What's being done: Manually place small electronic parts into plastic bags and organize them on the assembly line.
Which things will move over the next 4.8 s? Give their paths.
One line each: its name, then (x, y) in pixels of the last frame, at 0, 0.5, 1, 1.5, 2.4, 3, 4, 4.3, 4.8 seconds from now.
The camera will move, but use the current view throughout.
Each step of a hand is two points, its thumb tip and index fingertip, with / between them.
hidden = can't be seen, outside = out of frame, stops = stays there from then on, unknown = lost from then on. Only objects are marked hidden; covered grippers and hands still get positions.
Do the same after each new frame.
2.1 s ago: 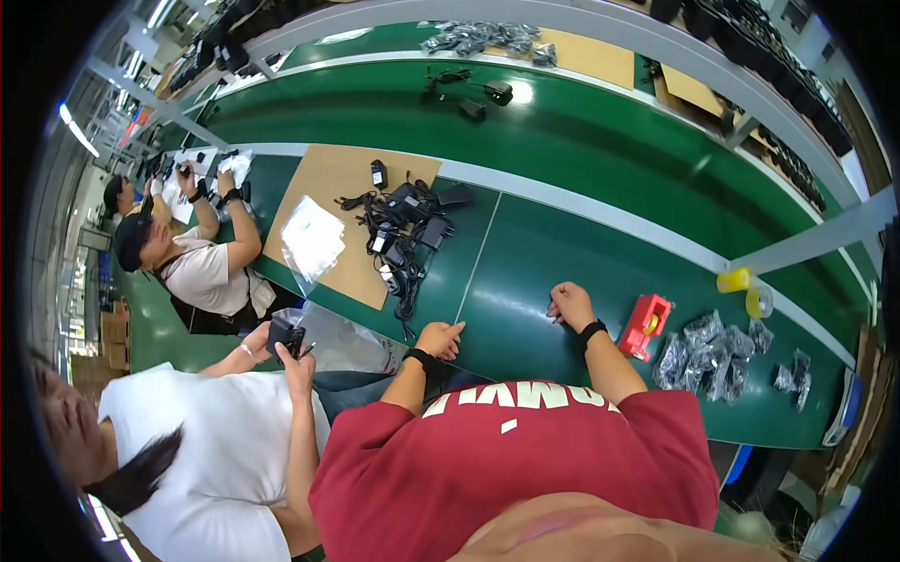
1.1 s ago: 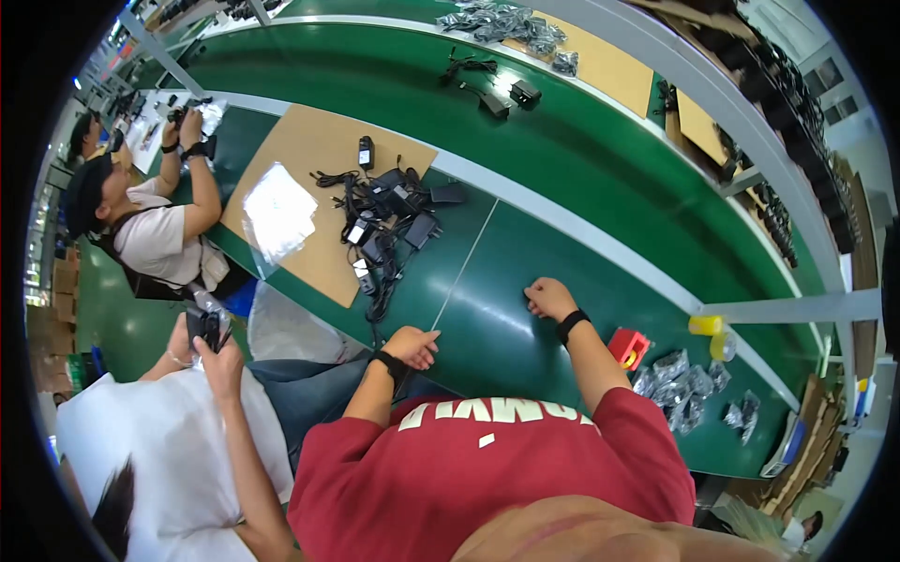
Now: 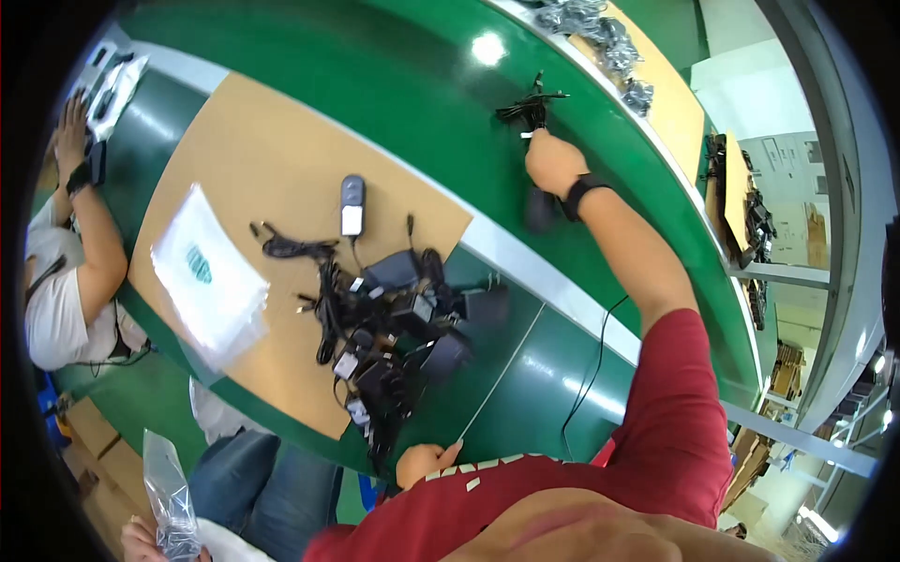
bunch of black power adapters with cables: (534, 124) (264, 237) (319, 294) stops
black adapter in clear plastic bag: (636, 98) (636, 98) (641, 105) (647, 112) (535, 374) (548, 378) (573, 503) stops
black adapter in clear plastic bag: hidden hidden hidden (660, 96) (640, 111) (622, 125) outside outside outside
left hand: (459, 444)/(442, 468) (463, 447)/(447, 469) (450, 430)/(449, 440) (434, 340)/(435, 346) (539, 383)/(542, 366) (557, 375)/(565, 361) outside outside (650, 558)/(674, 531)
right hand: (538, 148)/(547, 149) (295, 221)/(297, 210) (611, 86)/(622, 82) (641, 104)/(644, 106) (630, 135)/(629, 138) (643, 139)/(636, 133) outside/(652, 554) outside (649, 551)/(650, 538)

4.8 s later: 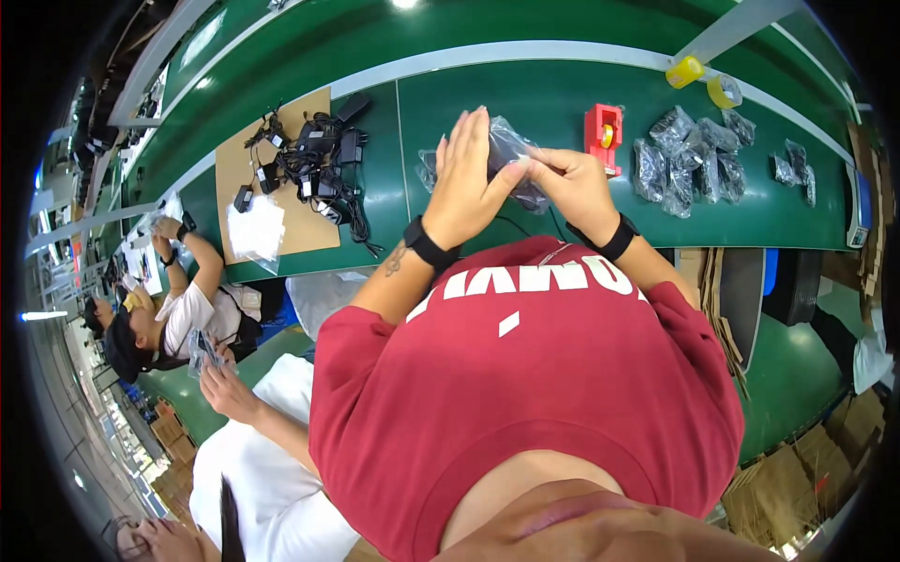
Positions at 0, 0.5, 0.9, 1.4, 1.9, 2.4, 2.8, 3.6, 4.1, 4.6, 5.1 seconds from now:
black adapter in clear plastic bag: (513, 160) (513, 146) (496, 172) (497, 167) (495, 172) (506, 178) (503, 175) (482, 227) (500, 268) (505, 253) (506, 255)
left hand: (516, 168)/(484, 115) (508, 164)/(470, 127) (488, 176)/(469, 143) (494, 176)/(491, 152) (493, 173)/(473, 144) (510, 180)/(478, 143) (503, 183)/(469, 139) (508, 242)/(469, 201) (518, 284)/(501, 221) (523, 270)/(474, 207) (523, 284)/(513, 220)
right hand: (527, 168)/(521, 155) (543, 152)/(533, 143) (525, 174)/(520, 160) (526, 170)/(519, 159) (522, 174)/(516, 163) (521, 162)/(537, 170) (516, 166)/(530, 178) (513, 213)/(520, 216) (535, 237)/(543, 254) (542, 231)/(556, 244) (540, 233)/(547, 241)

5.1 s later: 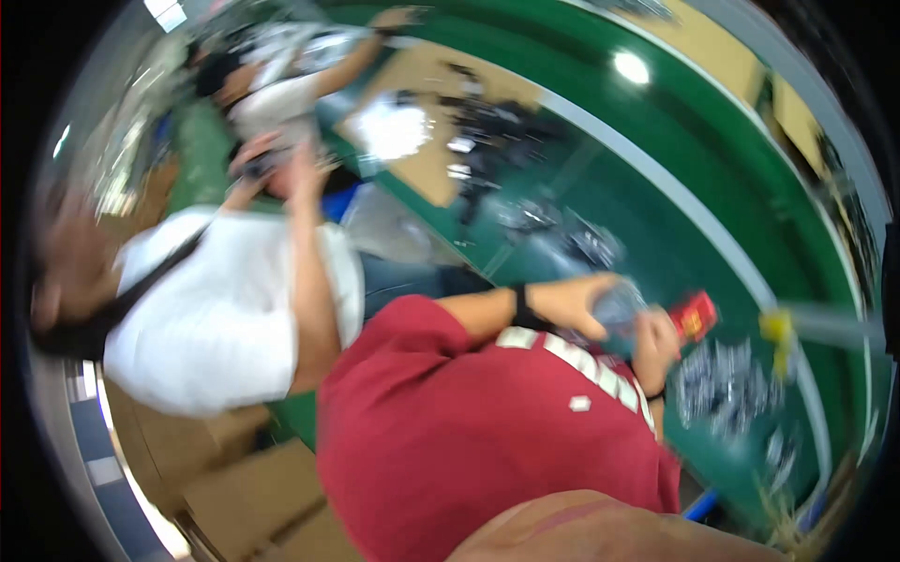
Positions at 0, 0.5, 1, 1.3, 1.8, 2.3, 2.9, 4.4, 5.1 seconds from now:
black adapter in clear plastic bag: (592, 242) (592, 242) (592, 242) (592, 242) (592, 242) (592, 242) (633, 215) (640, 250) (638, 255)
black adapter in clear plastic bag: (619, 308) (682, 258) (675, 259) (674, 266) (677, 262) (670, 273) (744, 309) (774, 396) (774, 396)
left hand: (607, 336)/(632, 289) (635, 277)/(646, 239) (631, 275)/(639, 232) (633, 282)/(643, 234) (639, 278)/(650, 226) (631, 279)/(645, 280) (642, 233)/(636, 213) (642, 268)/(640, 227) (630, 280)/(643, 232)
right hand: (640, 314)/(638, 322) (712, 307)/(719, 313) (703, 317)/(696, 319) (679, 320)/(675, 326) (642, 269)/(646, 278) (636, 277)/(652, 273) (728, 334)/(725, 327) (664, 258)/(656, 254) (654, 261)/(647, 256)

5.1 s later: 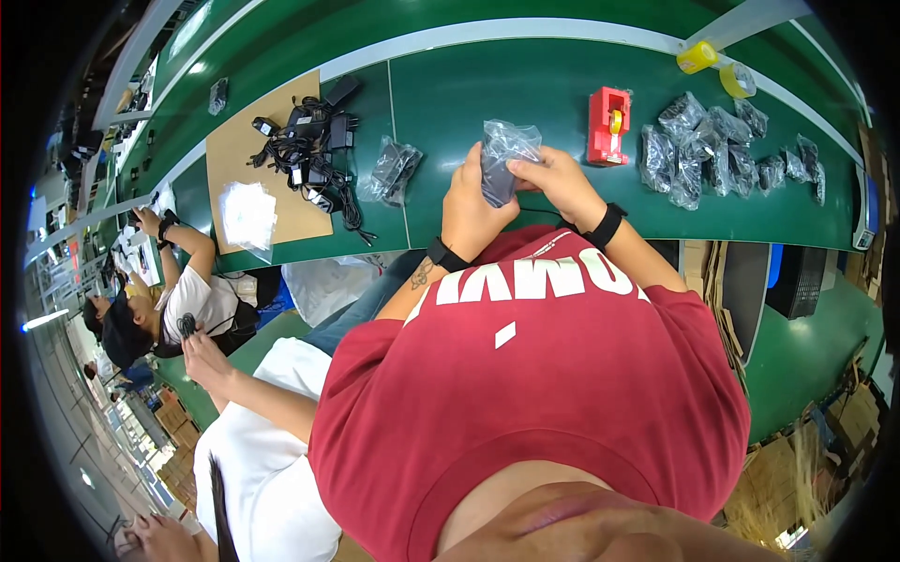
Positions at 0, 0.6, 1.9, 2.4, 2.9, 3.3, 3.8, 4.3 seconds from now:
black adapter in clear plastic bag: (506, 159) (495, 193) (520, 155) (520, 150) (508, 162) (506, 156) (524, 166) (720, 131)
left hand: (511, 196)/(478, 144) (502, 229)/(471, 173) (522, 193)/(497, 140) (525, 186)/(496, 131) (518, 199)/(495, 156) (496, 189)/(518, 180) (535, 217)/(507, 152) (395, 172)/(373, 151)
right hand: (512, 163)/(506, 160) (508, 196)/(495, 181) (619, 159)/(615, 168) (526, 185)/(534, 189) (510, 182)/(524, 165) (509, 174)/(546, 157) (533, 181)/(533, 171) (735, 144)/(723, 140)

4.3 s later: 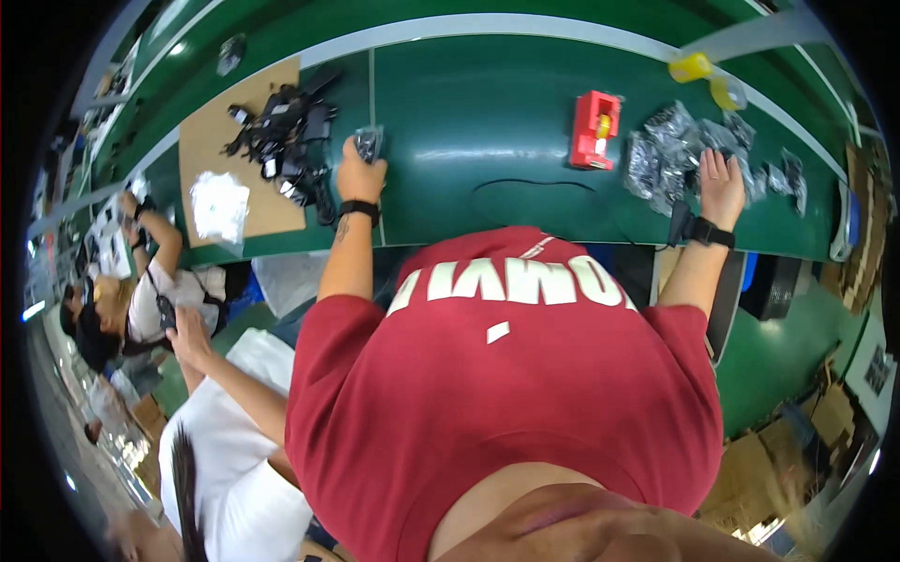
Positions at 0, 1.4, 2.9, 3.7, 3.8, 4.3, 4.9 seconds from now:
black adapter in clear plastic bag: (367, 145) (481, 161) (474, 186) (483, 175) (479, 178) (473, 178) (470, 179)
left hand: (377, 162)/(355, 139) (465, 188)/(458, 128) (477, 216)/(457, 155) (482, 203)/(462, 146) (481, 200)/(460, 144) (475, 202)/(438, 152) (477, 211)/(455, 161)
right hand: (732, 158)/(719, 152) (512, 151)/(521, 159) (615, 141)/(622, 142) (586, 190)/(592, 198) (576, 188)/(580, 196) (477, 192)/(502, 181) (479, 200)/(498, 183)

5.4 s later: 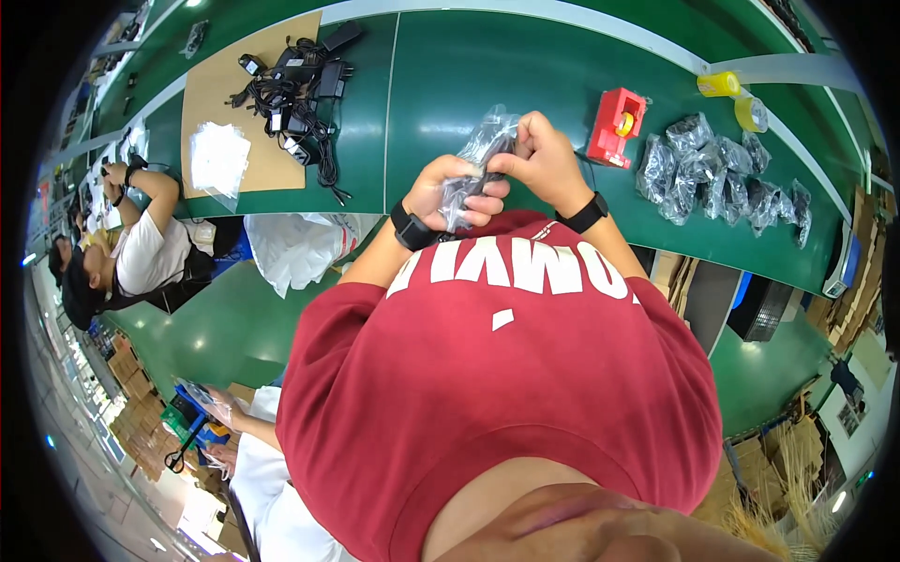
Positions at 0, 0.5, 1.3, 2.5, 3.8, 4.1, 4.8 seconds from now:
black adapter in clear plastic bag: (478, 166) (598, 107) (763, 131) hidden hidden hidden hidden
black adapter in clear plastic bag: outside outside outside (571, 9) (576, 84) (555, 112) (564, 116)
left hand: (468, 170)/(502, 168) (594, 152)/(577, 67) outside (529, 68)/(525, 50) (542, 139)/(530, 81) (534, 148)/(518, 98) (535, 152)/(515, 95)
right hand: (491, 162)/(524, 144) (613, 113)/(595, 98) (762, 128)/(762, 126) (555, 59)/(560, 74) (542, 106)/(556, 117) (632, 125)/(647, 128) (613, 166)/(615, 174)

